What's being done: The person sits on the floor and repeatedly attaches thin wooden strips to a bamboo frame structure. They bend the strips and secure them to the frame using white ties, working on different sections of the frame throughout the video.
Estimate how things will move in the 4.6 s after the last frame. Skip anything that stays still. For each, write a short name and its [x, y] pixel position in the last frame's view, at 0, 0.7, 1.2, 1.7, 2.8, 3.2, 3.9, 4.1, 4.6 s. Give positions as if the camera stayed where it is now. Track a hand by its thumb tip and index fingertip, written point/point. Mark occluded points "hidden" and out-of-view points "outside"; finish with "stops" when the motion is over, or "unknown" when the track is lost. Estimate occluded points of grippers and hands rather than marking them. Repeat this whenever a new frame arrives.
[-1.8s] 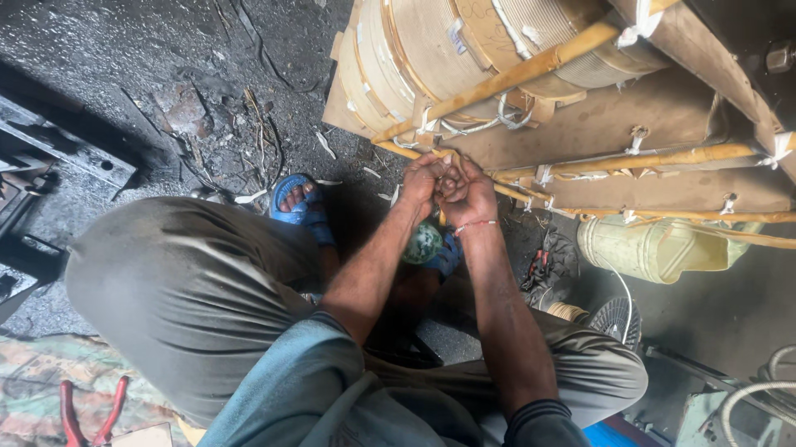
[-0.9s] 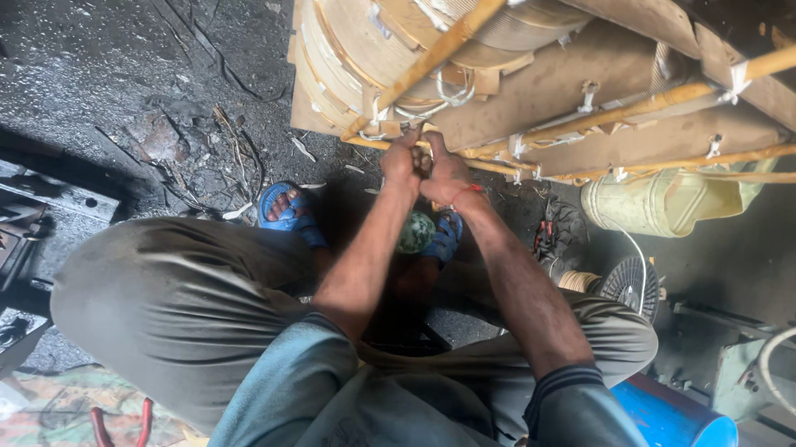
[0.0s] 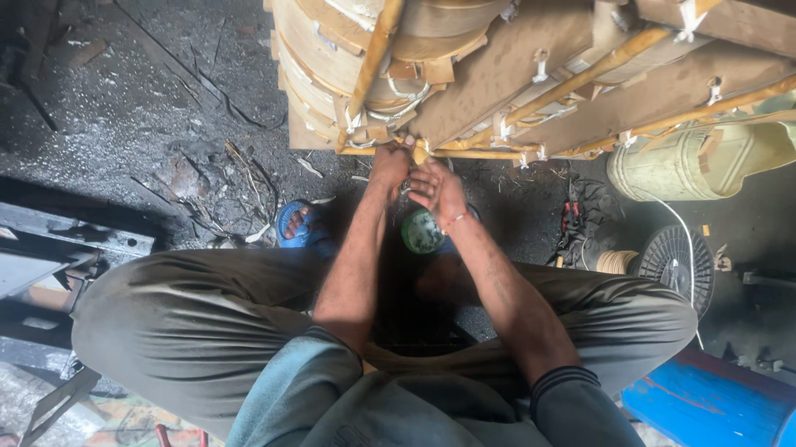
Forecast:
short tan paper strip: [419, 151] [419, 149] [422, 145] [418, 151] [417, 149] [414, 147] [409, 145] [411, 140] [406, 134]
left hand: [412, 136]/[414, 151] [412, 136]/[409, 149] [415, 136]/[411, 146] [416, 138]/[409, 146] [395, 140]/[410, 147] [393, 136]/[407, 146] [392, 133]/[406, 144] [396, 132]/[406, 142] [422, 143]/[418, 130]
right hand: [433, 162]/[421, 167] [423, 199]/[430, 188] [423, 245]/[425, 240] [423, 247]/[426, 237] [447, 193]/[416, 156] [442, 195]/[428, 155] [422, 177]/[423, 139] [422, 153]/[415, 135] [421, 138]/[421, 129]

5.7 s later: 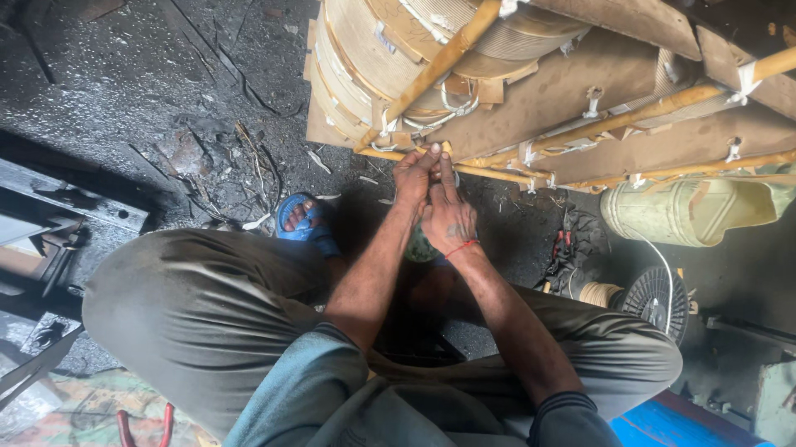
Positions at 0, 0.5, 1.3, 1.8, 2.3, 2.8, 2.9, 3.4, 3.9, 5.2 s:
short tan paper strip: [443, 148] [424, 161] [434, 160] hidden hidden hidden hidden hidden hidden hidden
long tan paper strip: hidden hidden hidden hidden hidden hidden hidden [381, 410] [527, 343] [595, 360]
left hand: [436, 148]/[436, 157] [429, 155]/[425, 170] [440, 151]/[440, 161] [426, 168]/[436, 165] [441, 151]/[441, 156] [442, 136]/[450, 156] [447, 141]/[444, 170] [447, 337]/[421, 298] [461, 339]/[454, 335] [524, 327]/[507, 331]
right hand: [430, 207]/[434, 194] [427, 205]/[432, 178] [453, 254]/[458, 237] [470, 296]/[472, 264] [462, 324]/[453, 294] [456, 320]/[448, 289] [451, 321]/[447, 286] [428, 369]/[424, 331] [591, 345]/[610, 307] [643, 382]/[712, 374]

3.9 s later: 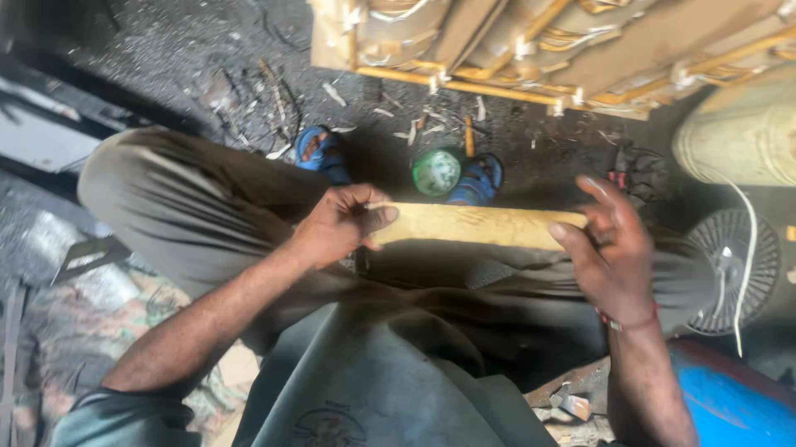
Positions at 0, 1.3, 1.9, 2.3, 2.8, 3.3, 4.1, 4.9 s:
long tan paper strip: [475, 225] [556, 247] [579, 272] [553, 242] [506, 186] [517, 196] [466, 221] [386, 201]
left hand: [394, 211]/[396, 213] [469, 204]/[441, 201] [552, 252]/[557, 210] [616, 242]/[626, 197] [519, 190]/[529, 178] [477, 193]/[488, 148] [482, 205]/[495, 187] [399, 171]/[411, 133]
right hand: [558, 234]/[585, 188] [626, 283]/[732, 282] [631, 255]/[669, 234] [725, 269]/outside [538, 181]/[590, 119] [539, 191]/[568, 119] [514, 192]/[536, 183] [455, 122]/[460, 118]

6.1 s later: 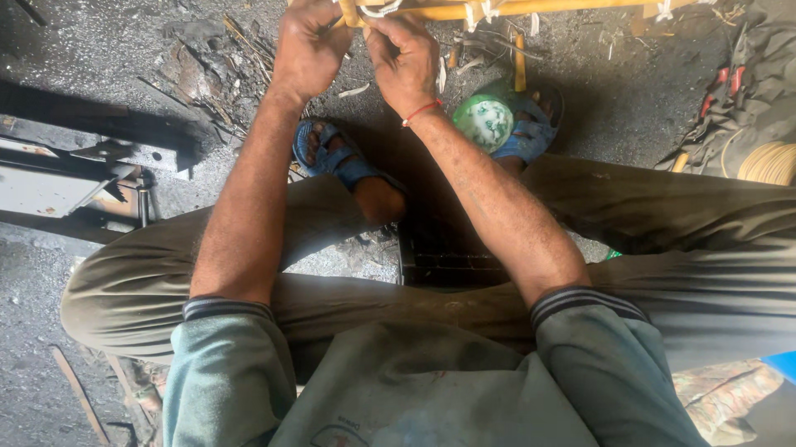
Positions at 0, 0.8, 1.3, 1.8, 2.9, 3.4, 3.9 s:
long tan paper strip: [352, 15] [347, 28] [354, 24] [400, 91] [354, 19] [358, 34] [359, 26]
left hand: [347, 31]/[359, 8] [364, 42]/[365, 19] [362, 26]/[357, 20] [356, 34]/[362, 31] [355, 40]/[363, 3] [364, 36]/[361, 15] [357, 33]/[357, 12]
right hand: [370, 34]/[368, 17] [325, 84]/[322, 68] [355, 89]/[360, 61] [391, 35]/[386, 48] [355, 75]/outside [364, 58]/[358, 22] [379, 62]/[377, 22]

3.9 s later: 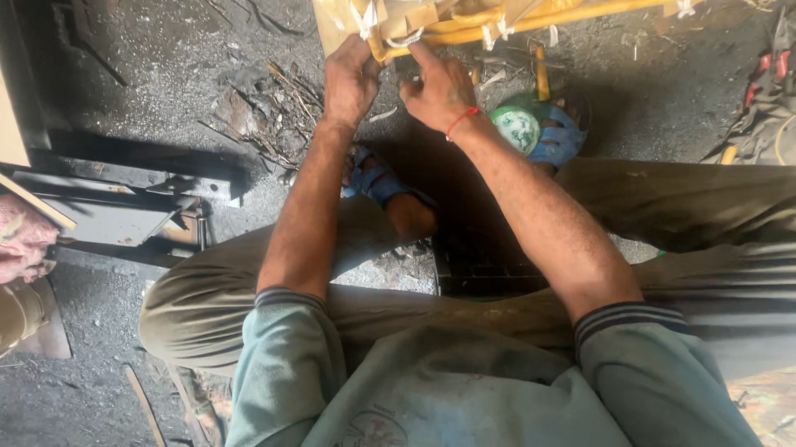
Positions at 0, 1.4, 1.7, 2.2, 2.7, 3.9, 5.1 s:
long tan paper strip: [387, 55] [393, 62] [416, 49] [369, 51] [379, 54] [373, 63] [370, 55]
left hand: [385, 61]/[385, 42] [378, 64]/[374, 42] [378, 52]/[377, 34] [374, 68]/[357, 28] [377, 59]/[370, 34] [376, 68]/[370, 50] [379, 67]/[367, 38]
right hand: [406, 85]/[403, 49] [386, 92]/[381, 92] [385, 105]/[382, 41] [379, 111]/[379, 36] [393, 102]/[386, 54] [386, 65]/[388, 63] [388, 108]/[379, 41]

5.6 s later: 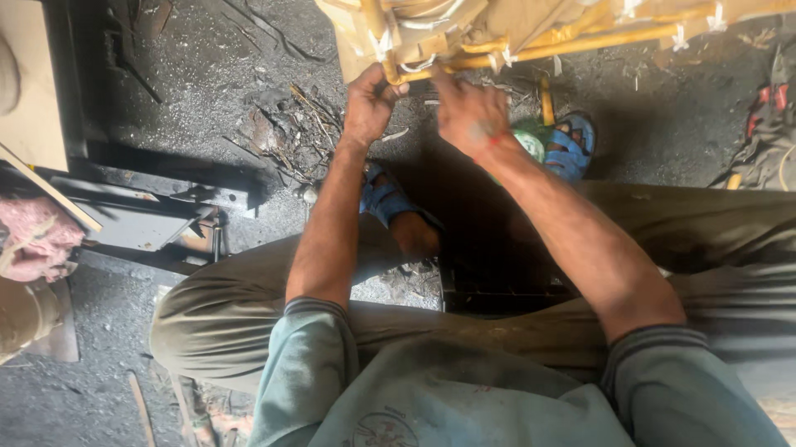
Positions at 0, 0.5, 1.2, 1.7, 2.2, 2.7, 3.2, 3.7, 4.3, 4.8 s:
long tan paper strip: [402, 79] [404, 82] [412, 88] [411, 79] [404, 84] [411, 83] [402, 72] [414, 76] [411, 63] [403, 75]
left hand: [409, 85]/[406, 67] [398, 85]/[404, 72] [414, 80]/[414, 76] [404, 79]/[401, 87] [402, 82]/[390, 68] [400, 83]/[398, 54] [385, 77]/[397, 51] [388, 95]/[398, 56] [403, 67]/[393, 55] [399, 61]/[379, 64]
right hand: [449, 108]/[438, 69] [430, 111]/[432, 94] [496, 208]/[507, 174] [512, 185]/[510, 166] [509, 176]/[518, 169] [495, 183]/[492, 138] [449, 117]/[412, 74] [431, 103]/[431, 68] [423, 76]/[439, 59] [434, 151]/[441, 135]

